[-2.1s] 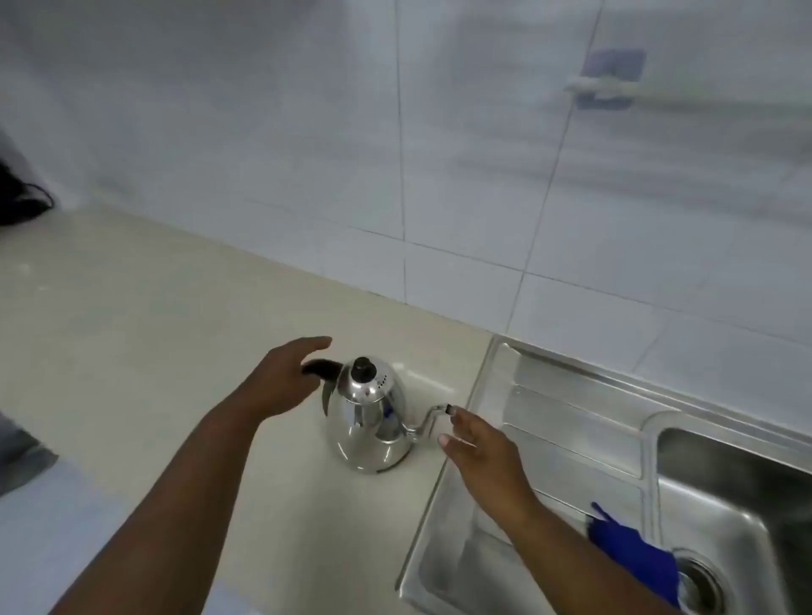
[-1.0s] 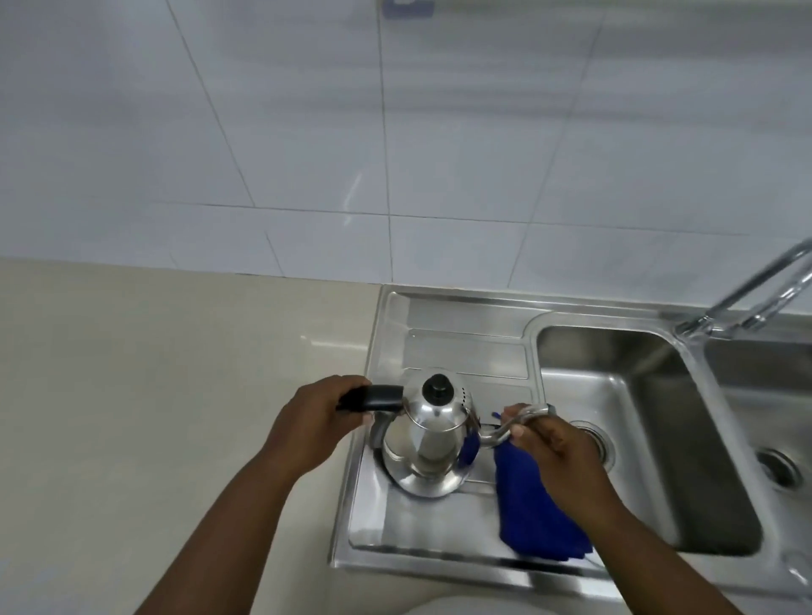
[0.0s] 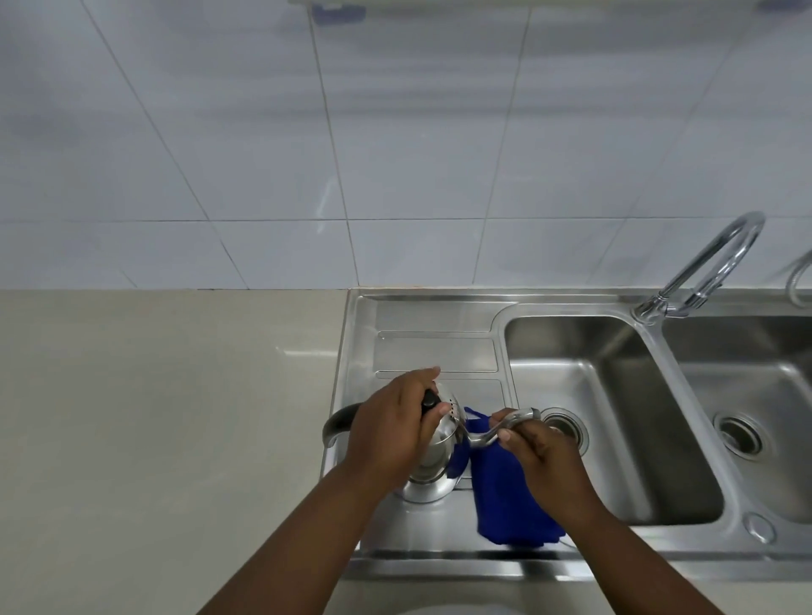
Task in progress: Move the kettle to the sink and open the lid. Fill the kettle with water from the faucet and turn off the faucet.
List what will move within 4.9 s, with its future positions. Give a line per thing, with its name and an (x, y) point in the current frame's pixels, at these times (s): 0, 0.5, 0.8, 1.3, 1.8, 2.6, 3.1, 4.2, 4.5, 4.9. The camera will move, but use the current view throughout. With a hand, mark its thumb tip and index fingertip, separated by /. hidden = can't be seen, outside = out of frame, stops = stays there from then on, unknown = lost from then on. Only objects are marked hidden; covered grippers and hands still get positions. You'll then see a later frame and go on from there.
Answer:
steel gooseneck kettle: (431, 457) (434, 448) (429, 441) (423, 440) (425, 440) (445, 439) (633, 424) (675, 355) (668, 351) (664, 346)
steel lid with black knob: (435, 403) (425, 388) (306, 405) (284, 456) (280, 457) (272, 458) stops
chrome faucet lever: (698, 299) (698, 299) (698, 299) (698, 299) (698, 299) (698, 299) (698, 299) (723, 285) (717, 296) (729, 292)
left hand: (445, 402)/(437, 370) (421, 378)/(425, 369) (306, 399)/(298, 365) (282, 457)/(280, 432) (325, 421)/(316, 387) (375, 418)/(378, 405) (532, 402)/(542, 374) (609, 343)/(610, 329) (606, 337)/(602, 323) (604, 331)/(599, 320)
right hand: (502, 437)/(491, 426) (508, 425)/(498, 417) (512, 421)/(499, 417) (503, 417)/(493, 417) (505, 421)/(495, 416) (531, 419)/(518, 412) (720, 408)/(712, 395) (741, 293)/(725, 269) (747, 328)/(724, 298) (724, 326)/(713, 315)

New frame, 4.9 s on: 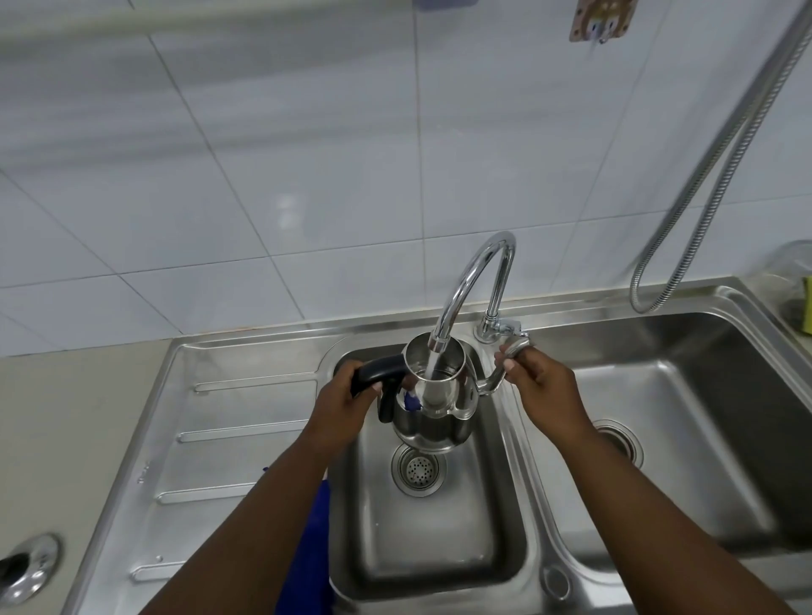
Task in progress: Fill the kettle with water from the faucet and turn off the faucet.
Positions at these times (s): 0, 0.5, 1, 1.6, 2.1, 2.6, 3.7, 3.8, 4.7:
steel gooseneck kettle: (434, 398) (433, 394) (431, 395) (431, 396) (427, 394) (425, 390) (388, 458) (365, 472) (130, 545)
chrome faucet lever: (511, 327) (511, 327) (511, 327) (511, 327) (511, 327) (515, 327) (519, 312) stops
left hand: (378, 385)/(374, 372) (377, 382)/(374, 369) (376, 383)/(371, 371) (375, 383)/(372, 370) (371, 384)/(369, 370) (368, 383)/(365, 370) (319, 436)/(320, 423) (295, 450)/(295, 439) (59, 528)/(66, 496)
right hand: (506, 365)/(496, 353) (505, 363)/(495, 353) (504, 363)/(493, 354) (501, 362)/(492, 353) (515, 361)/(511, 344) (509, 366)/(520, 317) (473, 432)/(462, 421) (454, 446)/(445, 438) (220, 514)/(209, 504)

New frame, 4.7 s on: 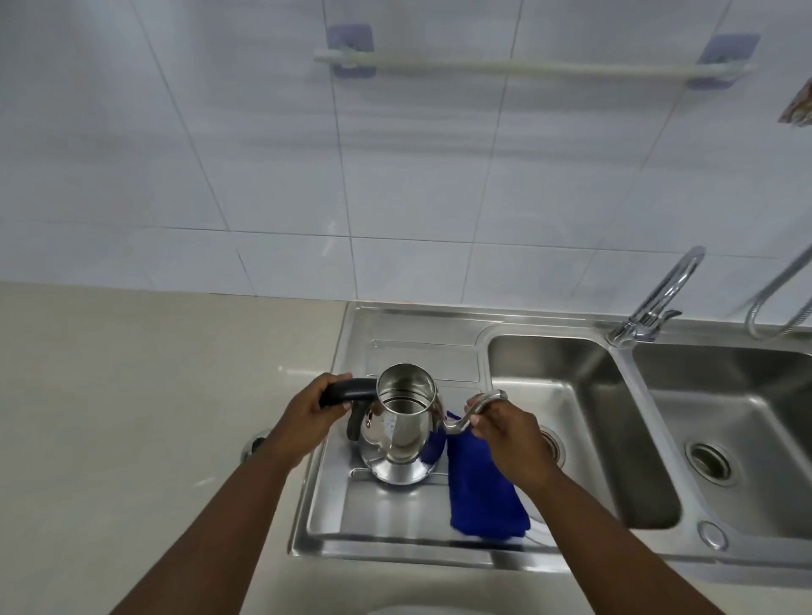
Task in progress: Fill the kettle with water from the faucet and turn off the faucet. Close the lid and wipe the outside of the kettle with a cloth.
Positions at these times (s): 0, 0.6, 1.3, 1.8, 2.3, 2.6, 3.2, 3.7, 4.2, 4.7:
steel gooseneck kettle: (402, 430) (399, 432) (398, 430) (403, 441) (403, 441) (401, 435) (400, 434) (406, 427) (387, 420) (384, 427)
steel lid with black knob: (256, 448) (256, 448) (284, 399) (409, 390) (408, 391) (409, 390) (398, 389) (398, 394) (385, 387) (392, 388)
blue cloth: (481, 486) (481, 486) (481, 486) (481, 486) (481, 486) (481, 486) (481, 486) (465, 460) (397, 401) (405, 394)
left hand: (347, 408)/(353, 385) (324, 426)/(322, 385) (283, 405)/(279, 376) (415, 388)/(411, 362) (418, 387)/(412, 365) (417, 390)/(412, 364) (411, 384)/(413, 371) (410, 386)/(414, 370) (408, 373)/(408, 349) (396, 369)/(407, 346)
right hand: (473, 418)/(465, 409) (472, 422)/(464, 412) (469, 422)/(461, 414) (470, 422)/(463, 413) (470, 422)/(464, 413) (469, 416)/(462, 408) (432, 368)/(424, 361) (468, 470)/(464, 432) (405, 386)/(408, 356) (417, 388)/(422, 361)

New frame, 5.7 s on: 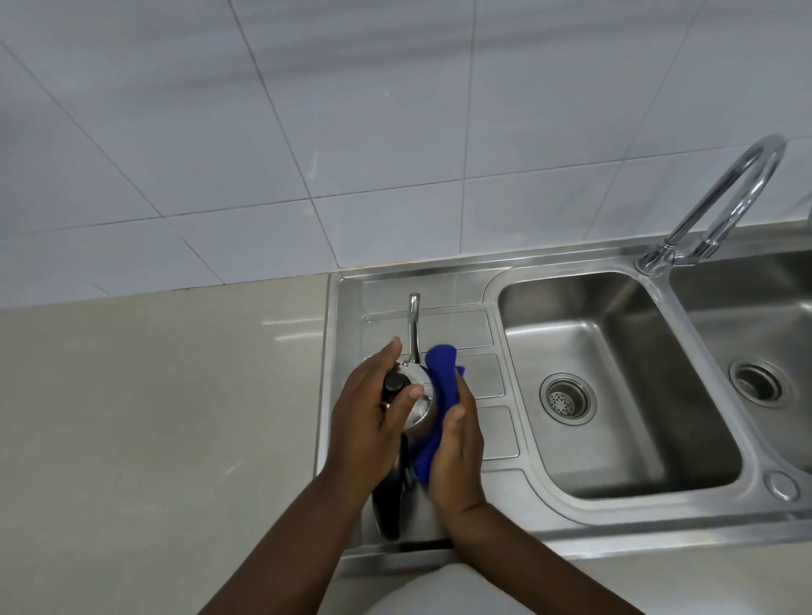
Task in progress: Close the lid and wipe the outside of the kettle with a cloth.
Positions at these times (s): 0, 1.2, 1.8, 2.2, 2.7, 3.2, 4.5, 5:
steel gooseneck kettle: (410, 437) (419, 460) (403, 460) (396, 461) (408, 444) (386, 452) (403, 439) (410, 446)
steel lid with black knob: (405, 388) (404, 391) (395, 377) (395, 388) (401, 393) (388, 388) (405, 388) (405, 399)
blue cloth: (439, 406) (420, 383) (413, 395) (427, 422) (434, 393) (419, 423) (438, 406) (447, 411)
left hand: (416, 385)/(397, 338) (417, 386)/(389, 329) (406, 365)/(385, 318) (421, 371)/(384, 312) (430, 377)/(398, 313) (419, 375)/(387, 318) (425, 381)/(414, 330) (412, 397)/(423, 348)
right hand: (455, 399)/(452, 371) (444, 333)/(397, 343) (434, 346)/(397, 340) (425, 344)/(403, 360) (427, 330)/(388, 345) (427, 447)/(435, 377) (462, 383)/(441, 356) (454, 329)/(407, 354)

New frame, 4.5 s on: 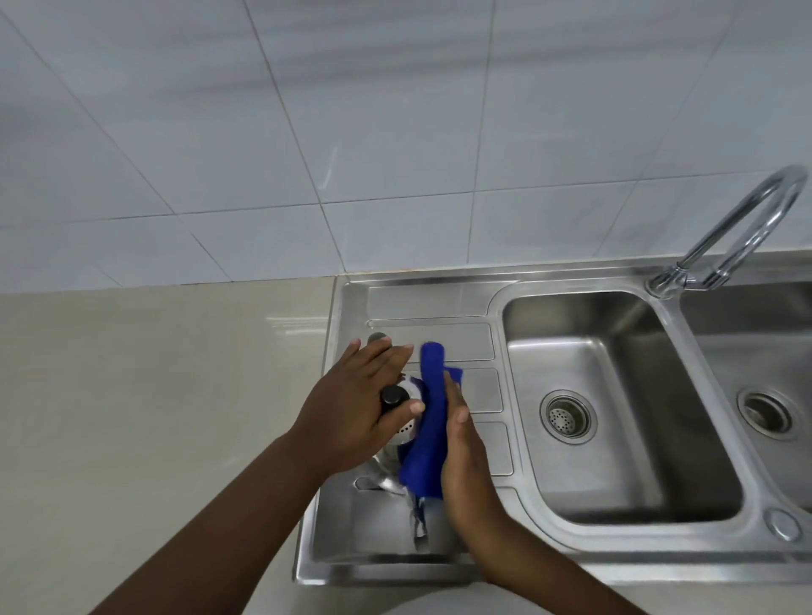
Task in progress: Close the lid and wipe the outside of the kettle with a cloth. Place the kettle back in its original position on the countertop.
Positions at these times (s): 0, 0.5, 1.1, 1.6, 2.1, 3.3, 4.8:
steel gooseneck kettle: (395, 454) (401, 461) (395, 473) (396, 470) (396, 458) (399, 452) (166, 415)
steel lid with black knob: (400, 403) (399, 414) (401, 408) (407, 406) (404, 399) (401, 404) (165, 366)
blue cloth: (430, 425) (440, 429) (419, 428) (420, 428) (435, 489) (497, 514) (497, 514)
left hand: (419, 398)/(412, 344) (405, 413)/(420, 363) (398, 414)/(412, 360) (414, 416)/(423, 362) (405, 402)/(415, 355) (378, 404)/(367, 345) (103, 408)/(109, 388)
right hand: (456, 403)/(438, 371) (452, 346)/(405, 367) (444, 348)/(393, 364) (437, 389)/(421, 360) (444, 493)/(435, 449) (490, 443)/(491, 407) (257, 383)/(242, 377)

